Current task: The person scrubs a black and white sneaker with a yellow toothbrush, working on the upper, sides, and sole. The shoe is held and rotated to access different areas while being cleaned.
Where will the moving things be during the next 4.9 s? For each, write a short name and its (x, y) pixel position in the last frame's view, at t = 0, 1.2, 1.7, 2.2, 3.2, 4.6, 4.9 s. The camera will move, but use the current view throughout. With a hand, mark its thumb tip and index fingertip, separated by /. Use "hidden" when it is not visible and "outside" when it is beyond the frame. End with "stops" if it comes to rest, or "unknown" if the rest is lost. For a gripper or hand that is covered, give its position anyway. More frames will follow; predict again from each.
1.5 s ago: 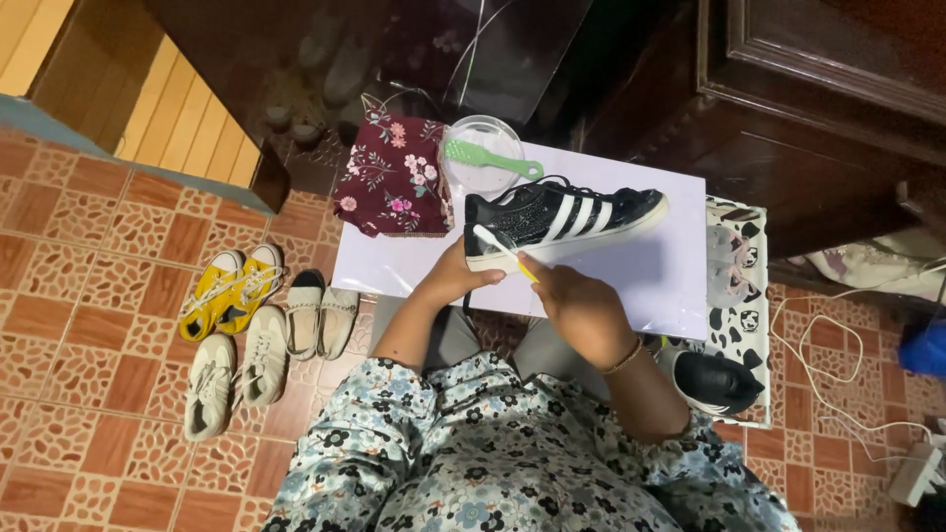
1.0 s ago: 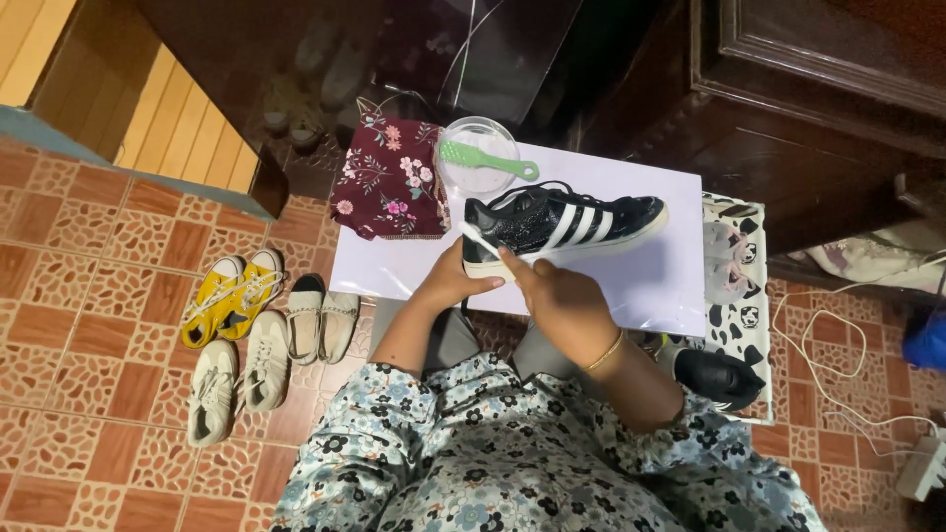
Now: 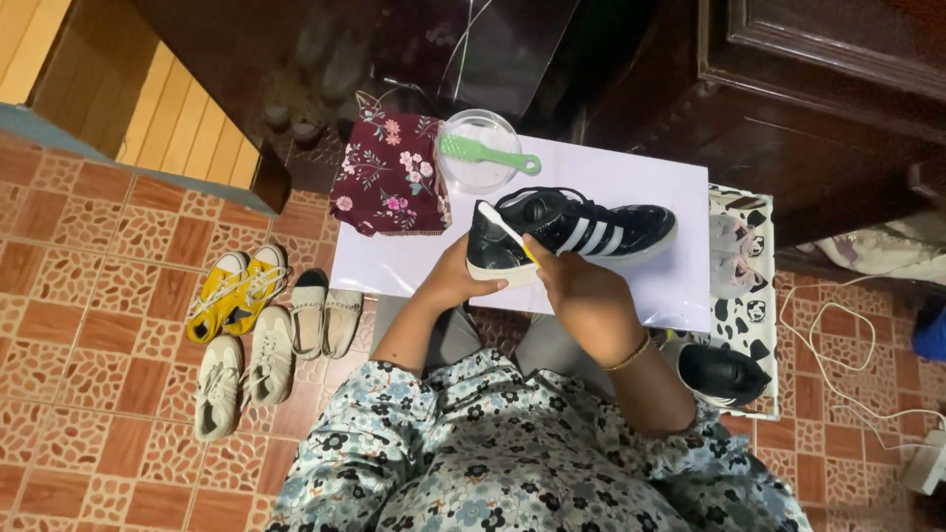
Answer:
black sneaker with white stripes: (571, 233) (560, 234) (561, 277) (551, 263) (548, 248) (567, 240) (567, 241)
yellow and white toothbrush: (520, 241) (669, 281) (645, 270) (623, 222) (652, 264) (623, 263) (631, 258)
left hand: (508, 285)/(498, 237) (512, 283)/(488, 245) (480, 265)/(487, 279) (491, 251)/(474, 224) (487, 264)/(469, 232) (499, 249)/(500, 228) (499, 251)/(499, 228)
right hand: (545, 273)/(532, 246) (670, 307)/(677, 276) (644, 294)/(647, 259) (633, 248)/(627, 218) (653, 289)/(655, 256) (619, 294)/(628, 255) (625, 292)/(634, 255)

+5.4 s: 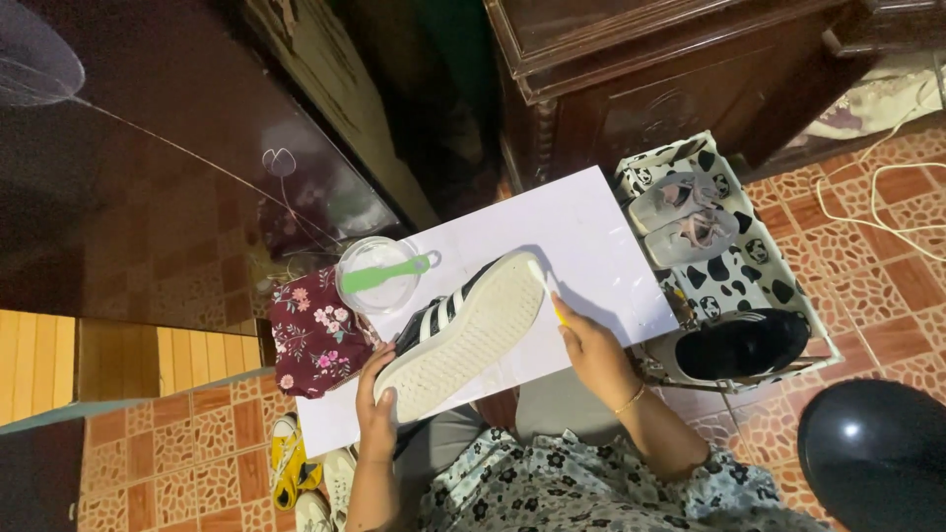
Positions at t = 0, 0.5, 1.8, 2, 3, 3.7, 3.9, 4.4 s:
black sneaker with white stripes: (458, 335) (454, 338) (452, 345) (451, 344) (449, 353) stops
yellow and white toothbrush: (556, 304) (558, 312) (567, 313) (560, 329) (549, 342) (546, 314) (528, 339) (536, 329)
right hand: (564, 334)/(557, 296) (566, 342)/(557, 307) (572, 337)/(564, 304) (562, 353)/(555, 314) (552, 365)/(544, 326) (549, 332)/(540, 295) (535, 360)/(520, 324) (544, 351)/(533, 315)

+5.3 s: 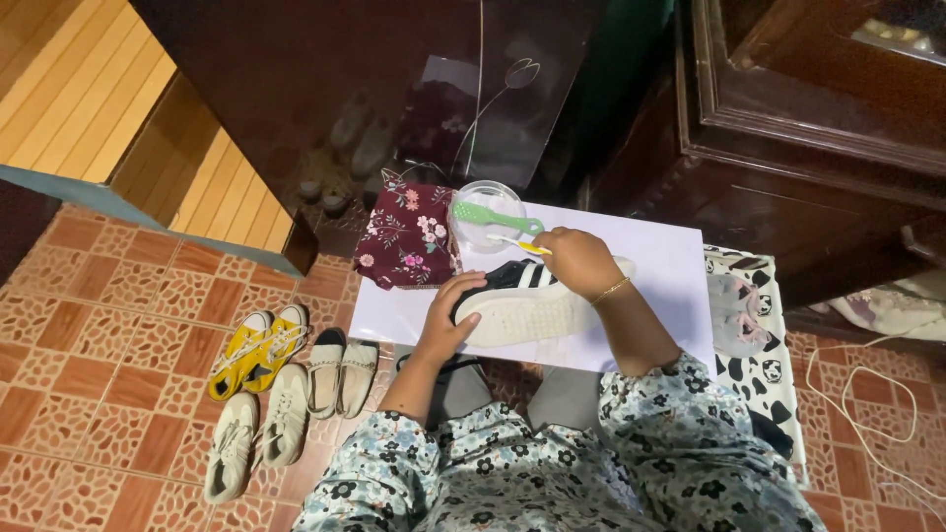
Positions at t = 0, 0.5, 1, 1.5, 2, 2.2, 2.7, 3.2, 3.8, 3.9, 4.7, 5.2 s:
black sneaker with white stripes: (532, 306) (542, 297) (549, 296) (550, 295) (549, 296) (549, 295) (548, 296) (550, 296) (548, 291) (546, 288) stops
yellow and white toothbrush: (526, 247) (619, 317) (634, 333) (596, 338) (591, 340) (618, 321) (586, 335) (589, 334) (629, 318) (593, 335) (603, 344) (603, 354)
left hand: (482, 314)/(486, 285) (482, 310)/(487, 282) (484, 312)/(488, 282) (480, 311)/(487, 281) (481, 312)/(487, 281) (481, 312)/(487, 280) (482, 311)/(488, 281) (482, 313)/(487, 283) (480, 295)/(487, 274) (477, 285)/(485, 270) (477, 274)/(489, 266) (479, 274)/(490, 266)
right hand: (547, 256)/(538, 247) (623, 343)/(615, 327) (637, 351)/(641, 347) (601, 358)/(599, 347) (594, 360)/(593, 347) (616, 341)/(617, 330) (590, 355)/(589, 343) (593, 352)/(594, 343) (628, 336)/(628, 329) (597, 359)/(598, 347) (606, 364)/(603, 355) (607, 373)/(604, 366)

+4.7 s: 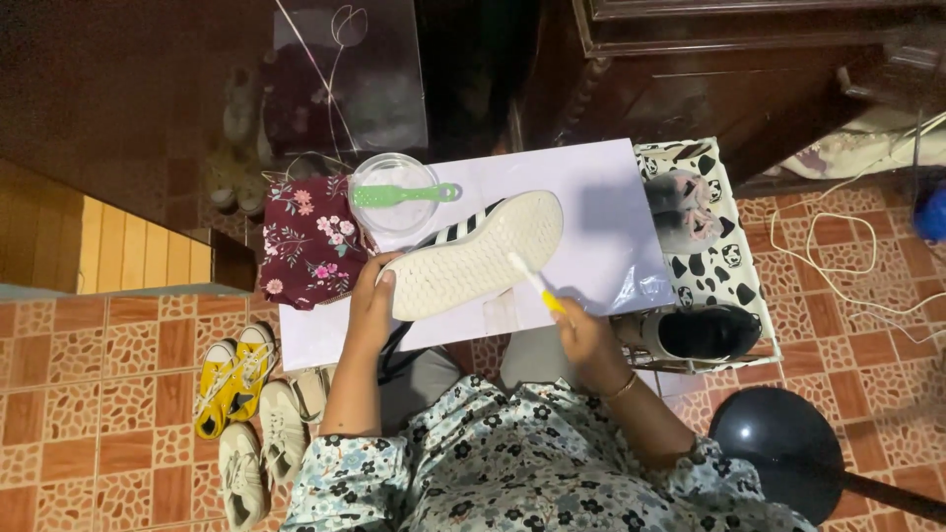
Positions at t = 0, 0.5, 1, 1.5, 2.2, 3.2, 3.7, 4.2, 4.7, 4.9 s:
yellow and white toothbrush: (547, 296) (551, 304) (577, 291) (537, 317) (516, 279) (474, 294) (470, 304) (484, 281) (467, 309) (471, 303)
right hand: (554, 317)/(550, 306) (558, 323)/(556, 315) (584, 309)/(581, 302) (549, 338)/(544, 327) (524, 297)/(524, 286) (482, 316)/(479, 296) (477, 323)/(478, 306) (490, 296)/(493, 279) (476, 330)/(479, 310) (477, 325)/(479, 306)

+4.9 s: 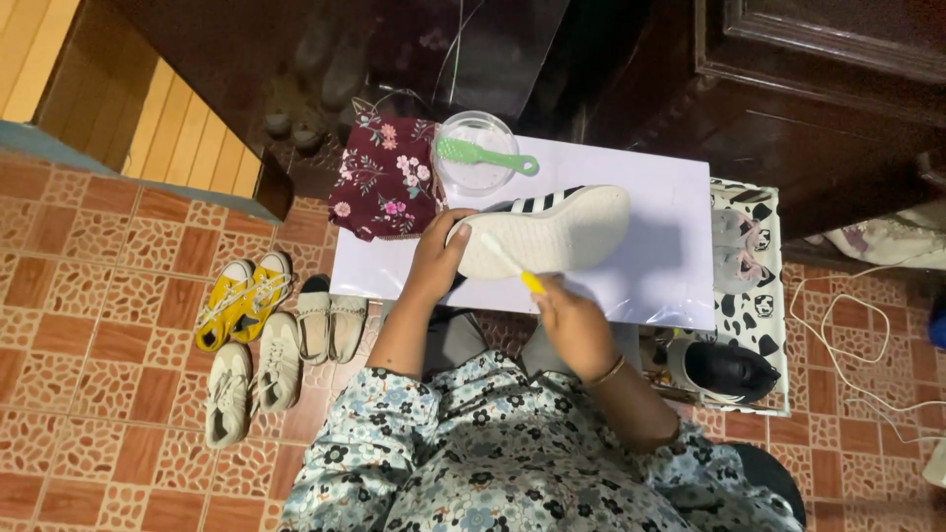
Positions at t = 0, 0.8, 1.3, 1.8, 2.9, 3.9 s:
yellow and white toothbrush: (526, 275) (525, 274) (613, 273) (617, 280) (618, 282) (628, 266)
left hand: (464, 226)/(475, 216) (465, 225)/(476, 213) (468, 248)/(476, 223) (468, 260)/(477, 228) (472, 256)/(479, 223) (476, 252)/(481, 216)
right hand: (528, 297)/(532, 280) (534, 295)/(536, 282) (612, 291)/(614, 281) (617, 304)/(618, 294) (617, 300)/(619, 286) (639, 290)/(631, 271)

